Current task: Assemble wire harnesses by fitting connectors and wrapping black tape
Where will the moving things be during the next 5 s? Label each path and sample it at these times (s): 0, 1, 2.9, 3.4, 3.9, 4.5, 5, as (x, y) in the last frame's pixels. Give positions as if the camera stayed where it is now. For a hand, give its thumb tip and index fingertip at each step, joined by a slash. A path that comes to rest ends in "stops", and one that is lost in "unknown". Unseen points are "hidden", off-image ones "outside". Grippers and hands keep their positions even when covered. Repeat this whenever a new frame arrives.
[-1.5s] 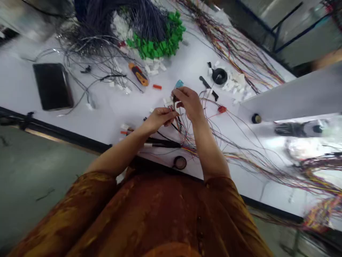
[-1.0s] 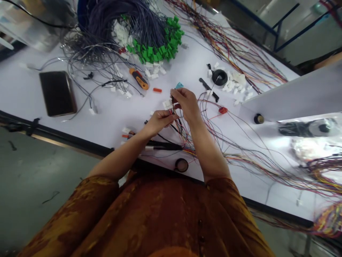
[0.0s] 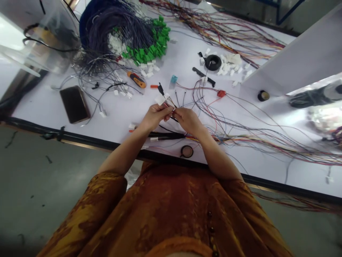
black tape roll: (186, 151) (185, 151) (171, 113) (174, 122) (186, 111) (176, 116) (182, 114)
left hand: (174, 108)/(171, 111) (167, 105)/(165, 110) (176, 117)/(174, 115) (171, 105)/(170, 109) (176, 110)/(172, 108) (185, 105)/(179, 109) (187, 115)/(182, 118)
right hand: (175, 114)/(174, 120) (184, 146)/(187, 150) (176, 106)/(181, 106) (177, 129)/(175, 119) (188, 105)/(187, 104) (184, 121)/(180, 121) (177, 118)/(180, 107)

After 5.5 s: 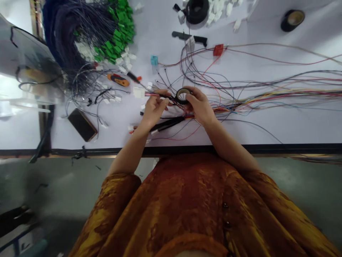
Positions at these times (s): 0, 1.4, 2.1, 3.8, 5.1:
black tape roll: (184, 96) (187, 100) hidden hidden (256, 63)
left hand: (170, 98)/(167, 98) (174, 100)/(171, 102) (176, 103)/(179, 104) (173, 104)/(172, 104) (168, 101)/(170, 106)
right hand: (186, 93)/(184, 89) (188, 97)/(186, 93) (179, 111)/(174, 102) unknown

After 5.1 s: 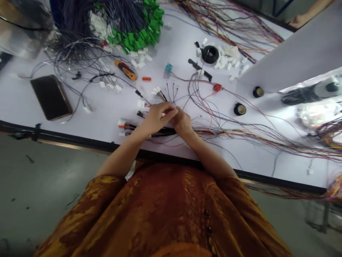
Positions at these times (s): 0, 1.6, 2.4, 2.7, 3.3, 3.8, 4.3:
light blue connector: (169, 69) hidden hidden hidden (156, 100) (156, 98) (156, 96)
left hand: (174, 110)/(173, 115) (169, 109)/(169, 111) (157, 89)/(162, 99) (165, 93)/(169, 95) (153, 85)/(159, 95) (153, 87)/(155, 91) (153, 90)/(154, 88)

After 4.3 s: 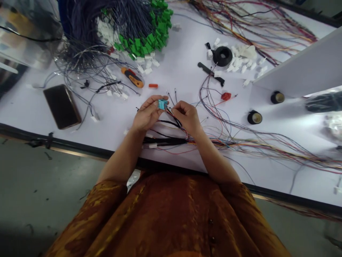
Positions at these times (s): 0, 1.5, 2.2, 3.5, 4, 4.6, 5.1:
right hand: (172, 110)/(175, 114) (184, 117)/(187, 116) (202, 117)/(203, 112) (194, 93)/(194, 89) (175, 115)/(175, 118) (175, 113)/(173, 116) (173, 112)/(172, 116)

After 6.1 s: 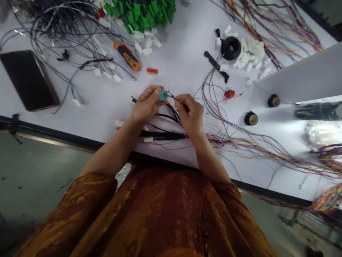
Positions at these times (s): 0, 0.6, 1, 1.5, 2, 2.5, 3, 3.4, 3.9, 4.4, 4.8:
light blue connector: (164, 95) (165, 97) (167, 98) (168, 99) (168, 101) (171, 103) (169, 102) (158, 92) (161, 96) stops
left hand: (160, 87)/(161, 91) (163, 90)/(163, 92) (167, 91)/(165, 94) (167, 93)/(166, 95) (168, 95)/(168, 97) (171, 100)/(170, 99) (166, 94)/(166, 97) (154, 85)/(157, 90) (156, 86)/(161, 91) (159, 86)/(162, 90) (161, 87)/(163, 91)
right hand: (176, 101)/(173, 102) (174, 105)/(173, 111) (173, 103)/(174, 111) (173, 105)/(171, 111) (173, 108)/(171, 114) (173, 107)/(172, 114) (175, 104)/(174, 110) (206, 122)/(201, 121) (192, 107)/(192, 107) (177, 100)/(178, 104) (174, 102)/(174, 106)

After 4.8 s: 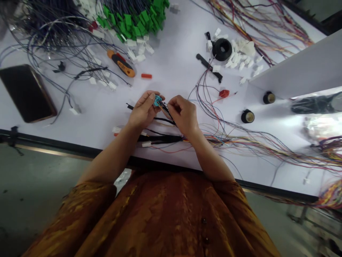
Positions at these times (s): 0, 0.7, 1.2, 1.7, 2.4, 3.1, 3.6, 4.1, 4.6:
left hand: (154, 91)/(157, 95) (153, 91)/(156, 96) (148, 90)/(153, 95) (149, 92)/(153, 95) (150, 92)/(153, 96) (156, 91)/(156, 96) (155, 91)/(157, 96) (159, 97)/(158, 98) (160, 98)/(159, 100)
right hand: (168, 105)/(169, 109) (186, 107)/(183, 111) (233, 140)/(230, 141) (236, 138)/(236, 141) (316, 177)/(309, 184) (161, 95)/(160, 94) (168, 103)/(168, 106) stops

